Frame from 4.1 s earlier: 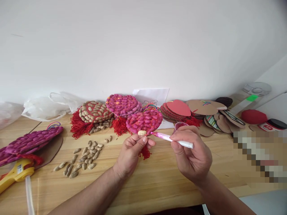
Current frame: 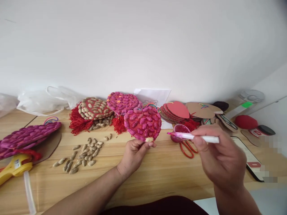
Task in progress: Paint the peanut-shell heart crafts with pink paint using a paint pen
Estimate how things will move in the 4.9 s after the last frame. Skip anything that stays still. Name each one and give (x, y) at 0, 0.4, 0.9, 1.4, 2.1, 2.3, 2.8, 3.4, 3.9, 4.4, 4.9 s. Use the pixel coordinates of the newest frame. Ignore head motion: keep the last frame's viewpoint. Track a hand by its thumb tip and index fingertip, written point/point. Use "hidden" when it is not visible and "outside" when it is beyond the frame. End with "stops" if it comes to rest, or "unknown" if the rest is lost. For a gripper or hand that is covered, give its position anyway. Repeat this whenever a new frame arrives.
white paint pen with pink tip: (194, 137) (165, 147) (163, 148) (157, 149) (158, 152) (157, 152) (160, 151) (158, 149) (163, 144) (167, 140) (170, 136)
left hand: (153, 142)/(154, 145) (153, 141)/(152, 151) (152, 140)/(151, 151) (152, 140)/(152, 149) (151, 139)/(151, 148) (151, 140)/(150, 151) (151, 139)/(151, 148) (151, 139)/(150, 148) (151, 138)/(152, 144) stops
right hand: (193, 138)/(193, 135) (166, 149)/(163, 146) (165, 150)/(161, 148) (158, 150)/(155, 149) (157, 151)/(154, 151) (156, 152)/(153, 152) (161, 151)/(157, 151) (161, 151)/(158, 151) (165, 146)/(162, 144) (169, 142)/(167, 139) (171, 138)/(169, 136)

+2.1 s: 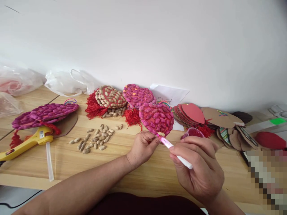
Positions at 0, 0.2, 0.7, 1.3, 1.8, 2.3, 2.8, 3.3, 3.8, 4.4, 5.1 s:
white paint pen with pink tip: (175, 152) (174, 151) (177, 151) (175, 149) (181, 145) (185, 142) (188, 138) (186, 138) (190, 139) (188, 138) (184, 141)
right hand: (175, 151)/(171, 150) (173, 151)/(170, 151) (178, 151)/(175, 151) (178, 151)/(175, 151) (182, 147)/(180, 145) (186, 144)/(186, 141) (189, 141)/(188, 138) (188, 140)/(188, 138) (190, 140)/(189, 137) (189, 139)/(188, 137) (186, 143)/(185, 141)

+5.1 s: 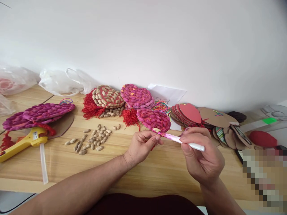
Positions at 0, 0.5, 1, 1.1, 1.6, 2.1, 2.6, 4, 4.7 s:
white paint pen with pink tip: (182, 141) (181, 139) (185, 136) (187, 136) (184, 139) (179, 139) (177, 138) (179, 135) (180, 135)
right hand: (183, 142)/(183, 141) (181, 142)/(181, 139) (185, 138)/(185, 135) (187, 138)/(187, 135) (184, 141)/(184, 138) (180, 142)/(179, 139) (177, 140)/(176, 138) (179, 137)/(178, 135) (182, 136)/(181, 134)

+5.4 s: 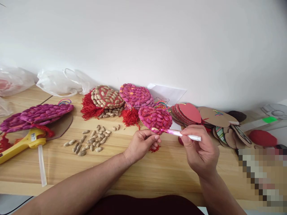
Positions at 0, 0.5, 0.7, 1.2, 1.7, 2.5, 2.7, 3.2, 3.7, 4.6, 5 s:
white paint pen with pink tip: (181, 134) (225, 140) (227, 144) (200, 138) (220, 141) (177, 142) (178, 141) (179, 139) (183, 138) (188, 141) (186, 142)
left hand: (163, 135)/(160, 142) (165, 142)/(165, 146) (166, 142)/(164, 146) (164, 139)/(162, 143) (165, 139)/(164, 142) (161, 139)/(159, 148) (161, 139)/(160, 147) (161, 138)/(161, 146) (162, 137)/(162, 144) stops
right hand: (183, 136)/(183, 134) (228, 141)/(228, 139) (225, 141)/(226, 139) (200, 135)/(199, 136) (218, 140)/(219, 138) (177, 145)/(175, 141) (178, 143)/(177, 140) (178, 141)/(176, 138) (181, 139)/(179, 137) (186, 143)/(185, 140) (185, 145)/(183, 141)

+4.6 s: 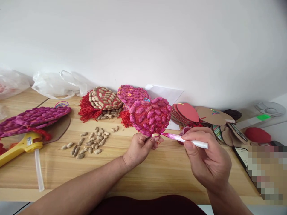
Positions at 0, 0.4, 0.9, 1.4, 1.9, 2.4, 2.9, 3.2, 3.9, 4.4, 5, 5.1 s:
white paint pen with pink tip: (185, 140) (183, 141) (180, 144) (176, 141) (181, 141) (183, 141) (182, 145) (178, 146) (178, 146) (182, 142) (179, 142) (182, 142)
right hand: (184, 142)/(183, 139) (182, 144)/(181, 141) (180, 146)/(179, 143) (179, 145)/(177, 142) (182, 145)/(181, 141) (182, 144)/(181, 140) (182, 147)/(182, 144) (179, 149)/(177, 145) (180, 149)/(178, 145) (182, 144)/(180, 141) stops

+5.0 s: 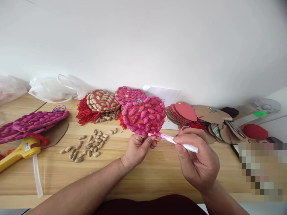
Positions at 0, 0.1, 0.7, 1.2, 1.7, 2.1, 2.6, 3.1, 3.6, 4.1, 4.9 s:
white paint pen with pink tip: (177, 142) (179, 141) (178, 141) (177, 141) (178, 141) (176, 142) (170, 145) (168, 145) (214, 134) (194, 135) (208, 136)
left hand: (158, 136)/(157, 144) (159, 135)/(157, 144) (159, 134)/(159, 141) (158, 134)/(158, 142) (158, 134)/(157, 142) (157, 134)/(157, 141) (156, 135)/(156, 141) (154, 134)/(156, 141) (155, 135)/(157, 137) stops
right hand: (178, 144)/(176, 141) (179, 144)/(178, 141) (179, 144)/(178, 140) (178, 144)/(177, 140) (178, 143)/(177, 140) (177, 144)/(176, 142) (173, 148)/(170, 146) (171, 147)/(169, 145) (211, 133)/(212, 132) (193, 132)/(193, 134) (205, 136)/(207, 133)

